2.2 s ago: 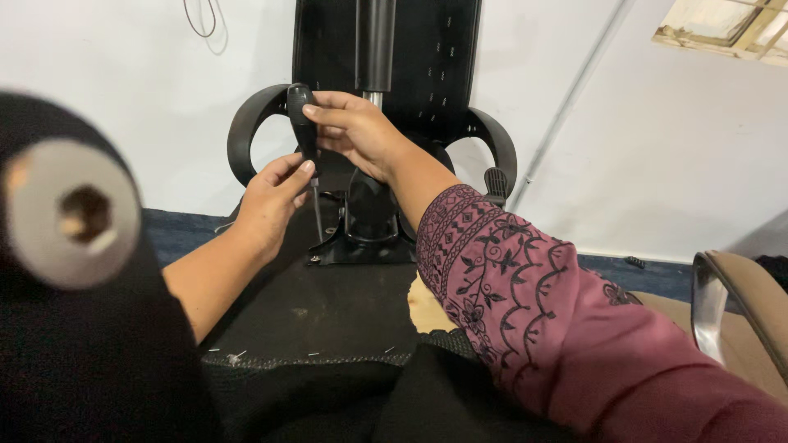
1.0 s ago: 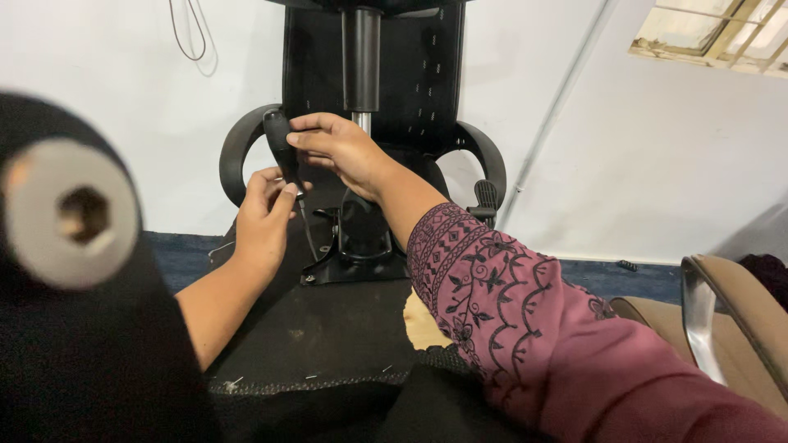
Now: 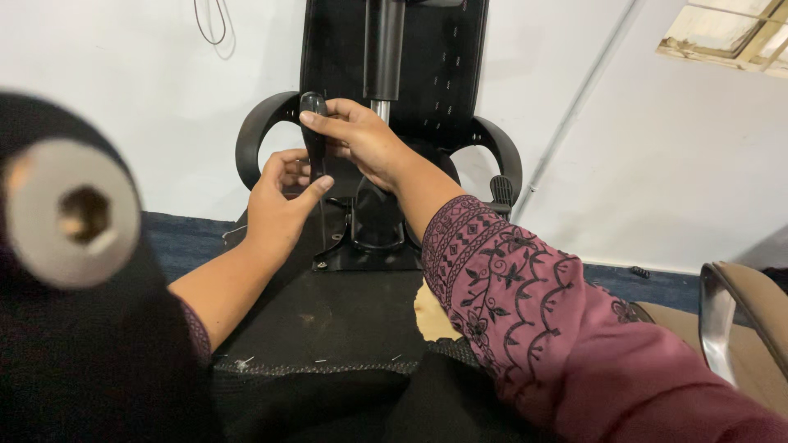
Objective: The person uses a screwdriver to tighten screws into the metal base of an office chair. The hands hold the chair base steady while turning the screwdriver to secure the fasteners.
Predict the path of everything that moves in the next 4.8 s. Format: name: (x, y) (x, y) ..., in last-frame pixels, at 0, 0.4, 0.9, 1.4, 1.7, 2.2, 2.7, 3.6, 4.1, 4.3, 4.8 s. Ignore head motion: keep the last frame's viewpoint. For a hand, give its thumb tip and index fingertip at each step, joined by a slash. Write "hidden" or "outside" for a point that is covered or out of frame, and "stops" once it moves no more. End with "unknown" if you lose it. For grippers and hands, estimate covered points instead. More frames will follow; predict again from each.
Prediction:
left hand: (327, 183)/(309, 159) (326, 181)/(311, 165) (321, 177)/(313, 166) (322, 181)/(307, 173) (306, 173)/(310, 161) (315, 174)/(304, 164) (323, 176)/(306, 158) (301, 170)/(307, 152) (308, 166)/(307, 148) (322, 177)/(309, 162) (319, 174)/(311, 160)

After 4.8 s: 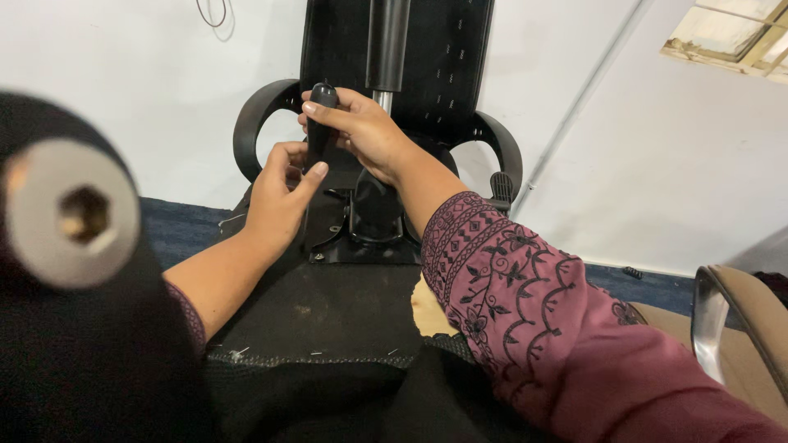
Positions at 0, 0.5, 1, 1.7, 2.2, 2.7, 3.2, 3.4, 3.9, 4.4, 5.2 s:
black-handled screwdriver: (318, 143) (304, 142) (303, 142) (309, 142) (301, 141) (296, 140) (307, 143) (316, 148) (312, 145) (302, 141) (296, 138)
left hand: (320, 168)/(313, 154) (312, 164)/(303, 150) (314, 163)/(299, 139) (315, 164)/(304, 154) (310, 160)/(298, 150) (299, 158)/(298, 150) (310, 161)/(299, 152) (303, 157)/(304, 151) (320, 168)/(305, 160) (319, 164)/(300, 151) (309, 161)/(295, 139)

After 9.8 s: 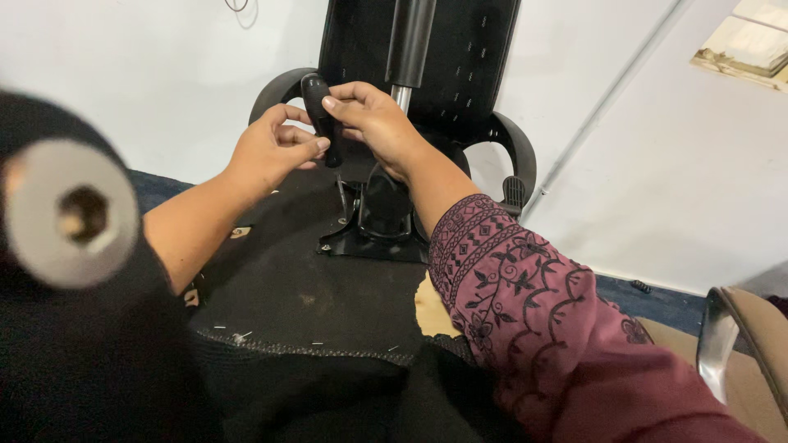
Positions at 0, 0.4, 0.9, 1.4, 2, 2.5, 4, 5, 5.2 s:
left hand: (324, 143)/(313, 125) (328, 150)/(321, 138) (326, 150)/(317, 132) (326, 153)/(316, 123) (333, 159)/(322, 131) (339, 160)/(320, 127) (333, 141)/(327, 125) (329, 147)/(321, 129) (328, 146)/(321, 133)
right hand: (328, 99)/(324, 96) (321, 109)/(325, 100) (320, 110)/(319, 96) (315, 117)/(314, 100) (312, 127)/(313, 106) (320, 124)/(314, 99) (318, 110)/(321, 96) (310, 112)/(311, 101) (309, 115)/(315, 98)

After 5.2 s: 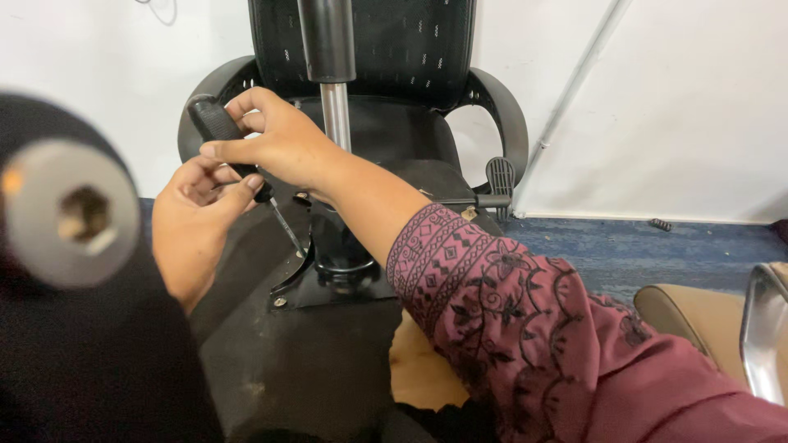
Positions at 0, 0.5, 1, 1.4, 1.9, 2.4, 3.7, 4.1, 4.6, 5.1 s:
black-handled screwdriver: (243, 165) (228, 176) (231, 167) (239, 165) (250, 162) stops
left hand: (252, 182)/(242, 164) (235, 192)/(231, 168) (236, 201)/(247, 186) (242, 200)/(240, 179) (304, 238)/(302, 241) (289, 242)/(304, 233) (259, 194)/(260, 180) (260, 194)/(261, 176) (262, 194)/(261, 179) (252, 187)/(255, 165)
right hand: (212, 150)/(226, 120) (189, 162)/(202, 130) (195, 143)/(208, 122) (207, 151)/(217, 124) (212, 143)/(233, 133) (221, 147)/(228, 136) (211, 146)/(228, 137) (215, 146)/(224, 132) (206, 148)/(227, 138) (216, 136)/(234, 138)

